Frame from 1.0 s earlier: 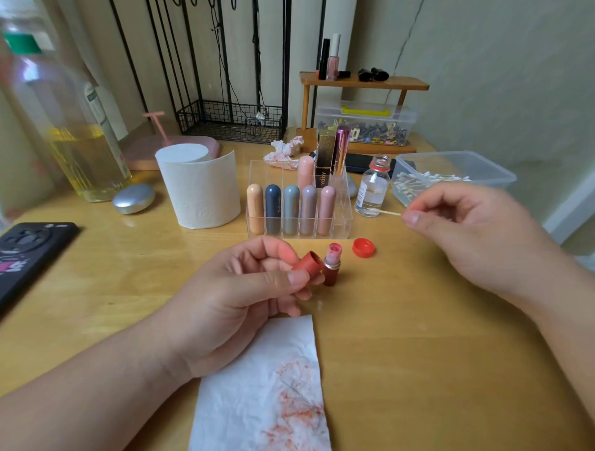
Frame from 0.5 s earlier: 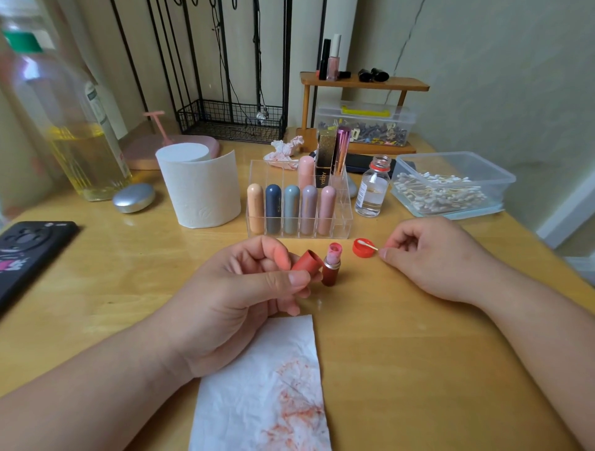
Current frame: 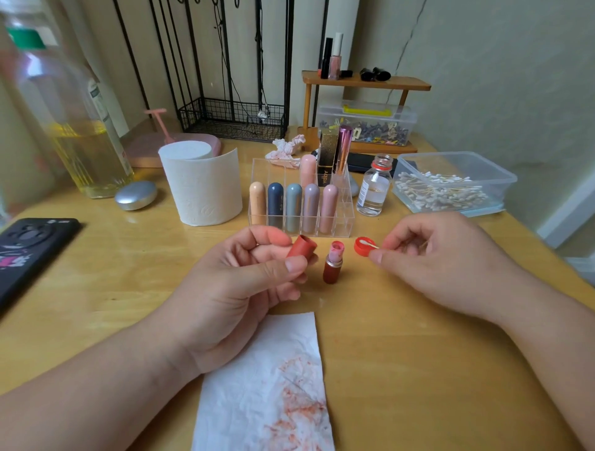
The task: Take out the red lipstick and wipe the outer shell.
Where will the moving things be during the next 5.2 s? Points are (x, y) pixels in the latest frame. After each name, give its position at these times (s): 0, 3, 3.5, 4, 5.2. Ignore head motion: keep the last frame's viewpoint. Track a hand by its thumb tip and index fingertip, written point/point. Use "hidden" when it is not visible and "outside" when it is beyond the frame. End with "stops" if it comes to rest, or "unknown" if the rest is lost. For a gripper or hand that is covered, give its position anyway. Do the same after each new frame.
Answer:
red lipstick cap: (300, 250) (309, 263) hidden hidden (310, 275)
white tissue sheet with red stains: (265, 386) (361, 296) hidden hidden (374, 316)
left hand: (307, 267)/(295, 238) (319, 273)/(327, 263) unknown
right hand: (366, 254)/(383, 258) (339, 302)/(375, 280) unknown

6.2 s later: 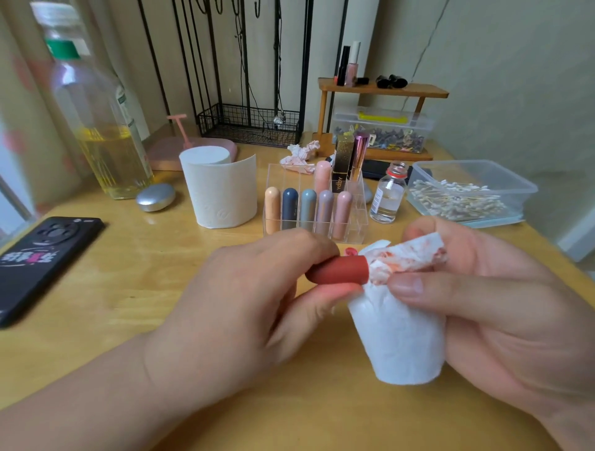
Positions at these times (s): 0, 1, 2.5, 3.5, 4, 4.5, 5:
red lipstick cap: (338, 271) (339, 269) (312, 242) (344, 308) (330, 289) (335, 264) (332, 261)
white tissue sheet with red stains: (398, 314) (396, 312) (383, 312) (353, 379) (365, 347) (343, 305) (300, 329)
cotton swab: hidden hidden hidden (391, 256) (423, 247) (365, 405) (428, 253)
left hand: (346, 290)/(333, 269) (340, 278)/(338, 290) (318, 259)/(342, 258) (348, 328)/(362, 322) (340, 318)/(349, 291) (341, 277)/(357, 282) (329, 275)/(352, 272)
right hand: (423, 312)/(412, 262) (381, 283)/(415, 281) (410, 328)/(418, 299) (395, 263)/(394, 245) (451, 259)/(438, 262) (365, 395)/(367, 404) (430, 260)/(428, 260)

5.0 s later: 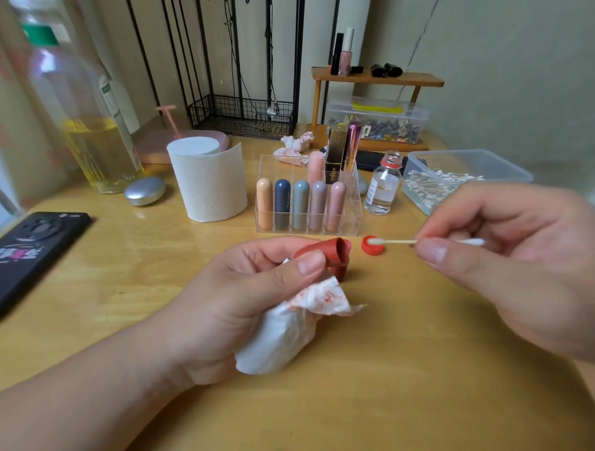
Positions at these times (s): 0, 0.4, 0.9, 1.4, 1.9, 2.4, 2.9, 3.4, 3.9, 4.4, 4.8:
red lipstick cap: (323, 252) (332, 274) (329, 275) (326, 276) (329, 284) (329, 288) (326, 281) stops
white tissue sheet with red stains: (290, 322) (300, 338) (302, 339) (304, 343) (305, 350) stops
cotton swab: (421, 242) (396, 263) (388, 277) (379, 292) (370, 293) (365, 289) (372, 279) (375, 281) (372, 290) (373, 300) (405, 250)
left hand: (319, 267)/(344, 263) (330, 283)/(354, 279) (335, 285)/(346, 278) (332, 288)/(344, 281) (331, 293)/(346, 292) (333, 305)/(346, 293) (331, 295)/(345, 286) (329, 293)/(345, 286) (332, 297)/(346, 288) stops
right hand: (423, 249)/(421, 249) (395, 274)/(397, 277) (388, 284)/(395, 293) (383, 299)/(396, 310) (369, 294)/(391, 315) (374, 285)/(382, 315) (381, 276)/(388, 298) (375, 271)/(379, 293) (380, 276)/(375, 296) (372, 297)/(382, 314) (396, 247)/(408, 261)

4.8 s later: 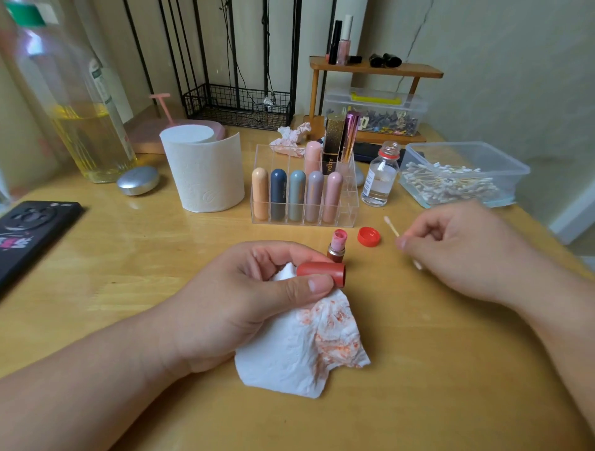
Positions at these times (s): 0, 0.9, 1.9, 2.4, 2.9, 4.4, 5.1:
red lipstick cap: (322, 272) (319, 268) (303, 235) (316, 239) (322, 260) (318, 290) (308, 267)
white tissue sheet with red stains: (302, 340) (302, 335) hidden hidden (368, 277) (349, 306) (382, 296)
cotton swab: (402, 241) (385, 248) hidden hidden hidden hidden hidden
left hand: (326, 286)/(339, 280) (324, 286)/(339, 270) (312, 257)/(324, 233) (311, 233)/(332, 261) (317, 249)/(331, 281) (316, 268)/(278, 309) (335, 286)/(334, 272)
right hand: (392, 238)/(405, 252) (371, 245)/(397, 253) unknown

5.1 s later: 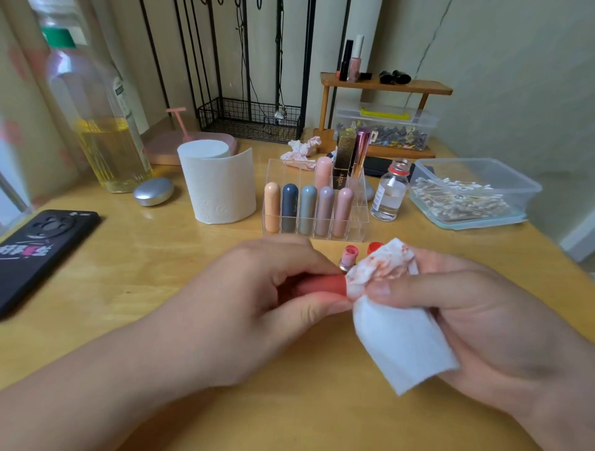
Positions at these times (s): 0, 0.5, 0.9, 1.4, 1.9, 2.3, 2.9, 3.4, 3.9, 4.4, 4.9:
red lipstick cap: (322, 285) (286, 270) stops
red lipstick tube with pink sleeve: (348, 260) (348, 260) (337, 273) (362, 263) (329, 237) (343, 261) (347, 262) (332, 244) (336, 252) (342, 260) (354, 283)
white tissue sheet with red stains: (395, 316) (408, 247) (365, 255) (401, 266) (397, 281) (397, 297) (409, 292) (403, 291) (395, 285) (395, 292) (393, 318)
left hand: (348, 306)/(347, 291) (297, 285)/(292, 281) (304, 288)/(293, 281) (358, 293)/(329, 255) (341, 268)/(354, 294) (355, 289)/(358, 319) (354, 287)/(365, 310) (342, 266)/(370, 280) (350, 275)/(360, 307) (352, 283)/(355, 316) (364, 298)/(346, 346)
right hand: (377, 306)/(346, 270) (393, 235)/(407, 235) (343, 260)/(351, 260) (385, 254)/(378, 234) (390, 275)/(405, 258) (409, 211)/(374, 259) (406, 286)/(388, 256) (371, 246)/(333, 254) (363, 268)/(339, 251) (379, 280)/(378, 257) (364, 281)/(345, 275)

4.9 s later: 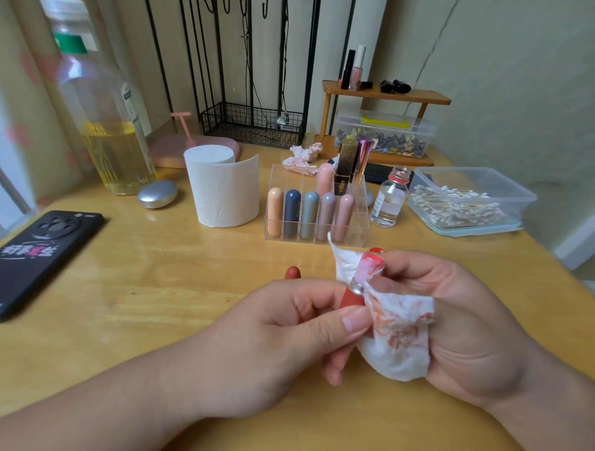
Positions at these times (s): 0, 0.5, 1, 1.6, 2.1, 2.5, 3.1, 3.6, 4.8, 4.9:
red lipstick tube with pink sleeve: (359, 286) (362, 298) (366, 300) (364, 290) (368, 285) (370, 289) (365, 290) (368, 285) stops
white tissue sheet with red stains: (394, 321) (400, 334) (415, 339) (408, 324) (407, 320) (418, 326) (408, 325) (402, 313) (416, 323) (415, 322)
left hand: (366, 301)/(348, 348) (376, 357)/(356, 325) (369, 329)/(391, 340) (377, 343)/(365, 340) (380, 341)/(372, 344) (376, 335)/(392, 356) (384, 354)/(357, 344) (378, 341)/(373, 331) (385, 348)/(377, 341) (386, 345)/(380, 338)
right hand: (367, 286)/(348, 279) (369, 300)/(358, 290) (373, 306)/(358, 300) (367, 297)/(349, 303) (359, 297)/(342, 299) (369, 303)/(357, 306) (364, 301)/(349, 303) (374, 287)/(352, 296) (380, 283)/(345, 278) (381, 279)/(344, 279)

